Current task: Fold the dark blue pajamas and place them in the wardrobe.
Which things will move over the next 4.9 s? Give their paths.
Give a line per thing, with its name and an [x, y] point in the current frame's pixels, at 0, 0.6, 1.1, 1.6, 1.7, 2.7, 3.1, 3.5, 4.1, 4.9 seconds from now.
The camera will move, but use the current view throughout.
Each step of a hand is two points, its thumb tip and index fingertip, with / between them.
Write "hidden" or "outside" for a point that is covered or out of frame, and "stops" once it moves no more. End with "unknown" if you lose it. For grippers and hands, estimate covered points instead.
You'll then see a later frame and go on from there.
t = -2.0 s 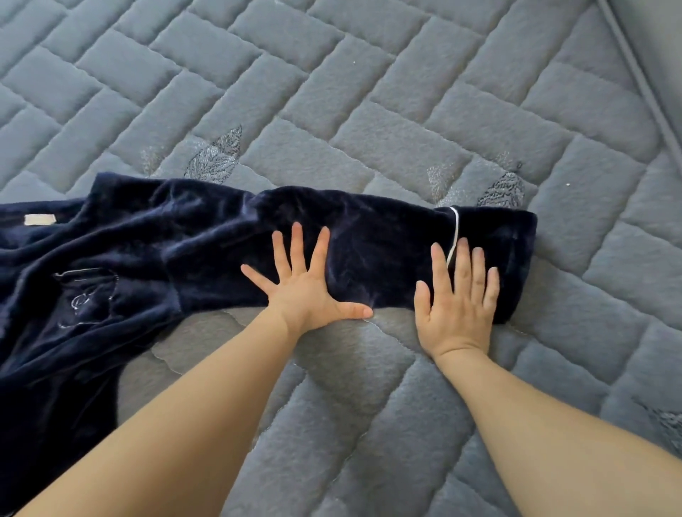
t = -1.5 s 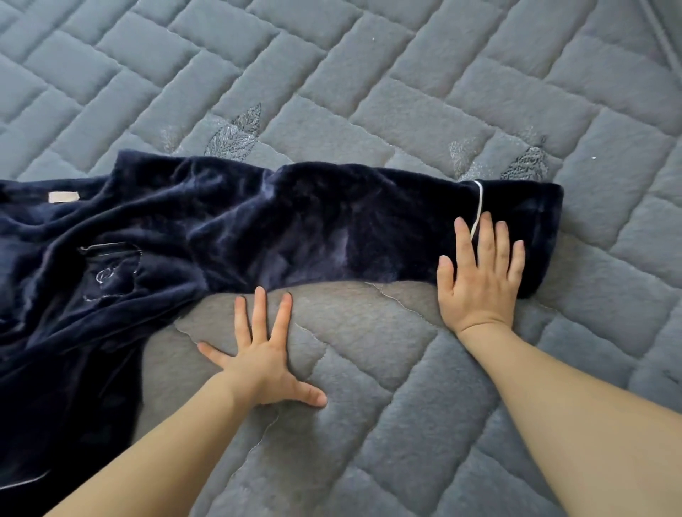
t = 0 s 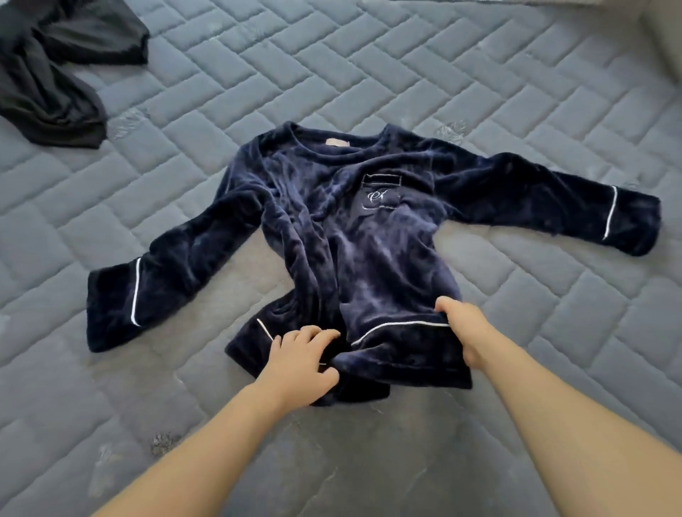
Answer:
dark blue velvet pajama top: [346, 250] [399, 264] [379, 274] [345, 289] [332, 284] [324, 258] [245, 223] [191, 209] [292, 225] [347, 280]
left hand: [331, 367]/[338, 331] [423, 386]/[430, 361] [295, 330]/[293, 333] [140, 357]/[122, 359] [114, 315]/[87, 332] [86, 285]/[82, 271] [13, 307]/[33, 301] [8, 330]/[8, 310] [105, 274]/[76, 257] [279, 159]/[247, 157]
right hand: [433, 310]/[433, 313] [506, 360]/[522, 331] [341, 402]/[349, 342] [274, 403]/[285, 400] [242, 344]/[251, 342] [189, 253]/[224, 224] [129, 266]/[125, 253] [115, 218]/[119, 192] [179, 231]/[194, 201] [367, 168]/[387, 146]

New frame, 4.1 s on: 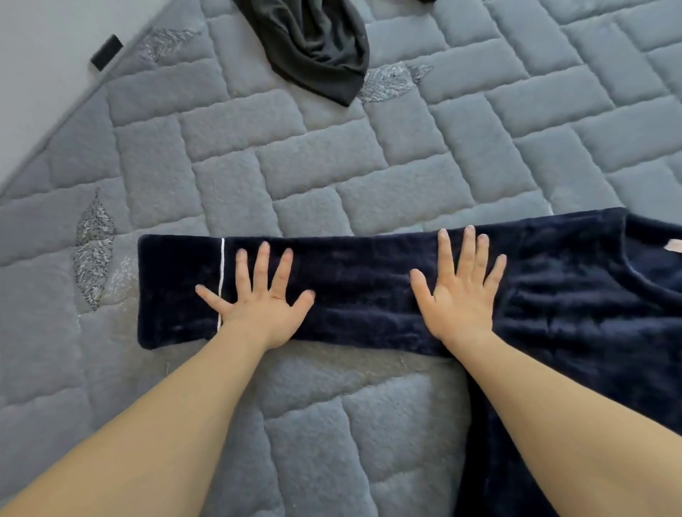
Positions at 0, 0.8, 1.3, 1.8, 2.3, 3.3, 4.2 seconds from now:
dark blue velvet pajama top: [597, 341] [564, 399] [587, 389] [584, 382] [587, 387] [619, 441] [597, 435]
left hand: [310, 288]/[285, 250] [596, 220]/[534, 192] [608, 226]/[576, 212] [595, 225]/[591, 215] [605, 224]/[575, 210] [665, 316]/[629, 287] [613, 292]/[565, 256]
right hand: [418, 270]/[449, 233] outside outside outside outside outside outside

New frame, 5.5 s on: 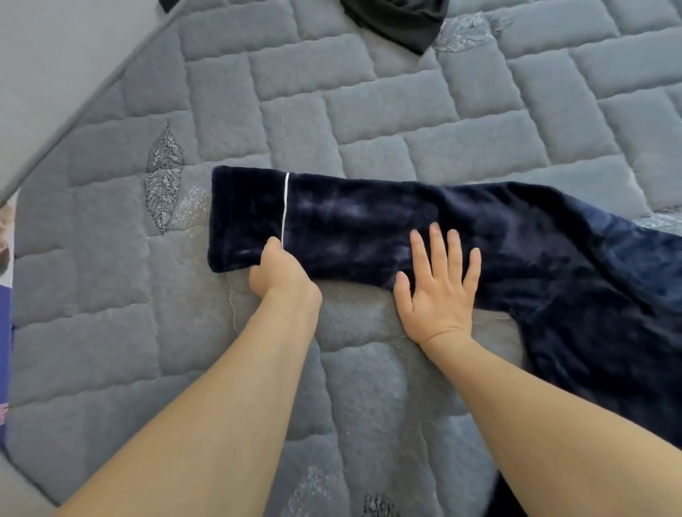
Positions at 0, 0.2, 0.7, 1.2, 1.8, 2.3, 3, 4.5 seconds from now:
dark blue velvet pajama top: [602, 330] [660, 368] outside outside outside outside outside outside
left hand: [280, 239]/[269, 252] [293, 236]/[281, 241] outside outside outside outside outside [629, 319]/[663, 231]
right hand: [403, 274]/[419, 236] [418, 271]/[425, 236] outside outside outside outside outside outside

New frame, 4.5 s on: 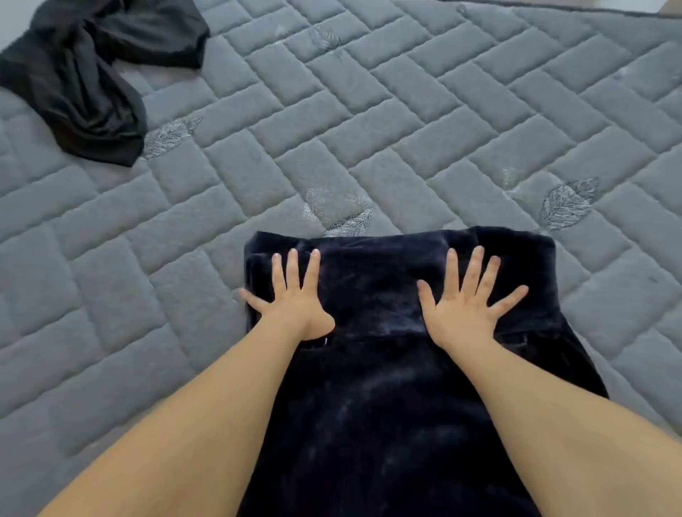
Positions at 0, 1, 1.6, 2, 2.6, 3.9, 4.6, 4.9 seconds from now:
dark blue velvet pajama top: [389, 373] [397, 396] [428, 443] [437, 449] [406, 378] [398, 297] [415, 293] [410, 293]
left hand: [318, 321]/[317, 248] [319, 320]/[315, 256] outside outside [274, 408]/[282, 388] [331, 296]/[315, 234] [331, 300]/[313, 236] [332, 302]/[317, 231]
right hand: [426, 281]/[459, 251] [430, 323]/[451, 285] outside outside [542, 432]/[522, 402] [458, 242]/[460, 211] [559, 221]/[592, 190] [419, 286]/[433, 249]

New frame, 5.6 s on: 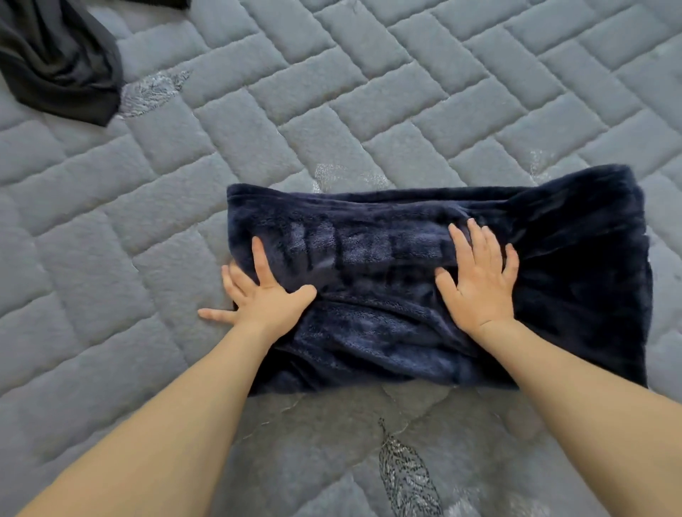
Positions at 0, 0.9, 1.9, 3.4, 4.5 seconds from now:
dark blue velvet pajama top: [426, 288] [398, 296] hidden [229, 441] hidden
left hand: [312, 287]/[251, 236] [289, 314]/[272, 301] unknown
right hand: [443, 266]/[456, 226] [270, 265]/[290, 234] unknown

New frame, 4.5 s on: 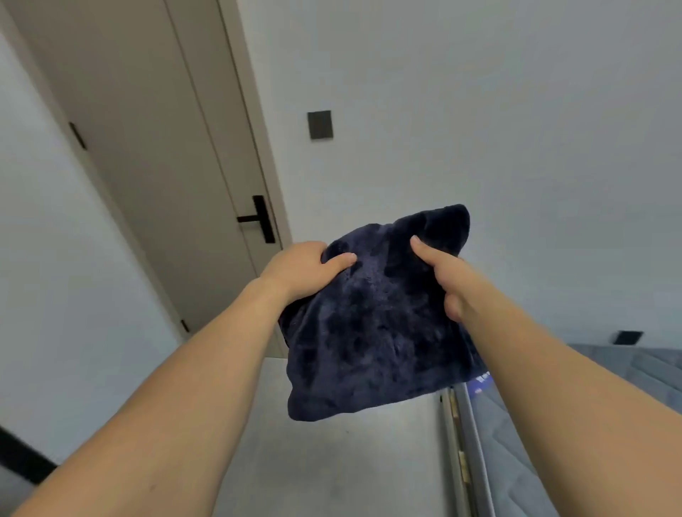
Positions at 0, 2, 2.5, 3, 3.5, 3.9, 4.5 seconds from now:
dark blue velvet pajama top: [378, 314] hidden outside outside outside outside outside

